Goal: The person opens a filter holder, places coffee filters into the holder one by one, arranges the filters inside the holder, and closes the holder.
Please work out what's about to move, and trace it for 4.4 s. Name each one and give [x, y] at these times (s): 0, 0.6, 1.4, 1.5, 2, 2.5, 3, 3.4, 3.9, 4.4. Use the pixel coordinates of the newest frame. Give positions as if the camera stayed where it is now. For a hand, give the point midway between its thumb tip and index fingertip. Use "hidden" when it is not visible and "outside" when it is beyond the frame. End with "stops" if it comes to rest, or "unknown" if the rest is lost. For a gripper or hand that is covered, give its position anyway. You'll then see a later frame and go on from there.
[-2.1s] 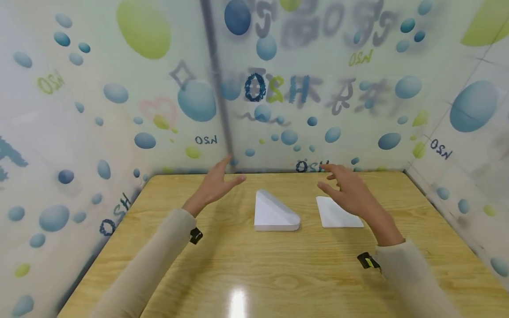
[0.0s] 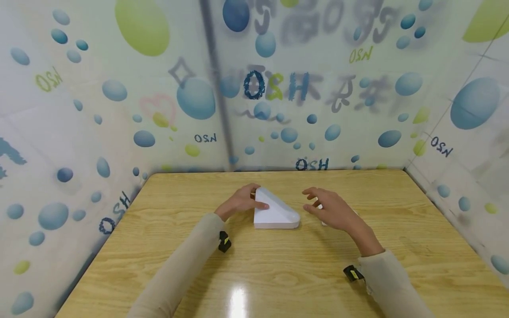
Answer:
left hand: [260, 197] [260, 195] [259, 192] [259, 192] [258, 193] [259, 203] [260, 211] [261, 215] stops
right hand: [299, 200] [300, 200] [298, 201] [298, 201] [296, 201] [294, 201] [289, 202] [280, 207] [270, 210] [266, 213]

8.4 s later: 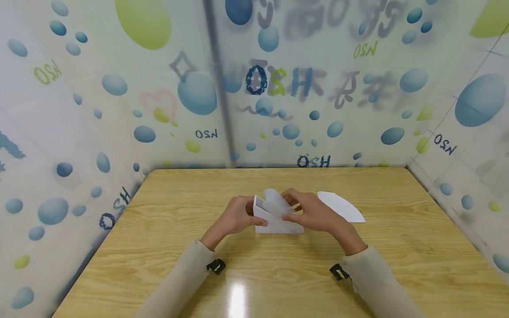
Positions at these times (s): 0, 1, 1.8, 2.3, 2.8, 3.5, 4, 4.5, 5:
right hand: [276, 209] [279, 210] [282, 209] [283, 210] [285, 210] [286, 209] stops

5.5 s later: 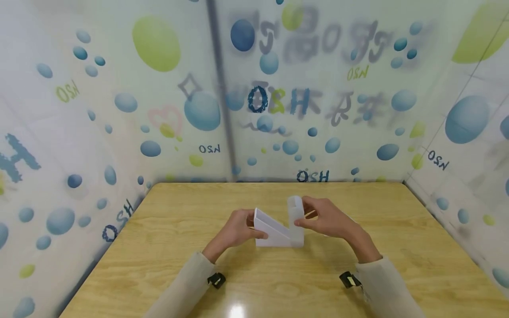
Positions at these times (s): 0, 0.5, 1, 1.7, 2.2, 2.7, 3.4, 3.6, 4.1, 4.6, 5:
right hand: [290, 218] [290, 213] [291, 209] [294, 208] [295, 209] [296, 210] [299, 209] [299, 210] [300, 210] stops

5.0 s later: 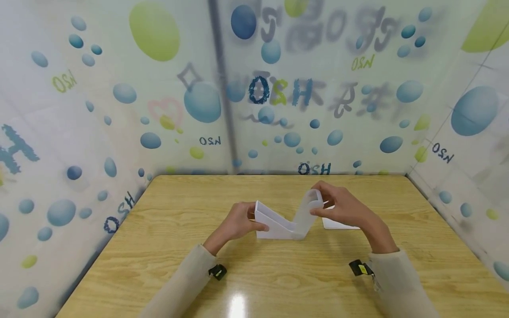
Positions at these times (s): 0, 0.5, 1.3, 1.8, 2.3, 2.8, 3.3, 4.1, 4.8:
right hand: [305, 204] [306, 205] [311, 205] [314, 207] [318, 208] [320, 209] [322, 209] [325, 211] [327, 210]

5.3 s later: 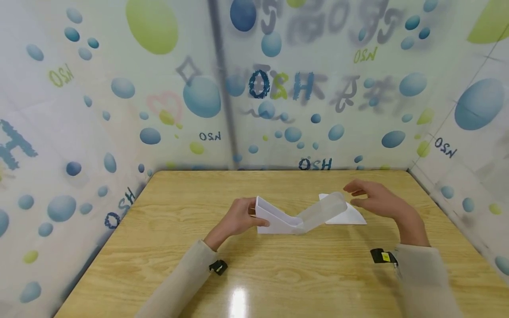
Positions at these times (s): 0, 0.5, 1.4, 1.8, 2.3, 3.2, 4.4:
white fan-shaped paper coffee filter: [342, 213] [342, 213] [343, 213] [344, 212] [348, 208] [350, 200] [352, 189]
right hand: [343, 197] [350, 208] [351, 213] [352, 212] [356, 206] [360, 200] [362, 191]

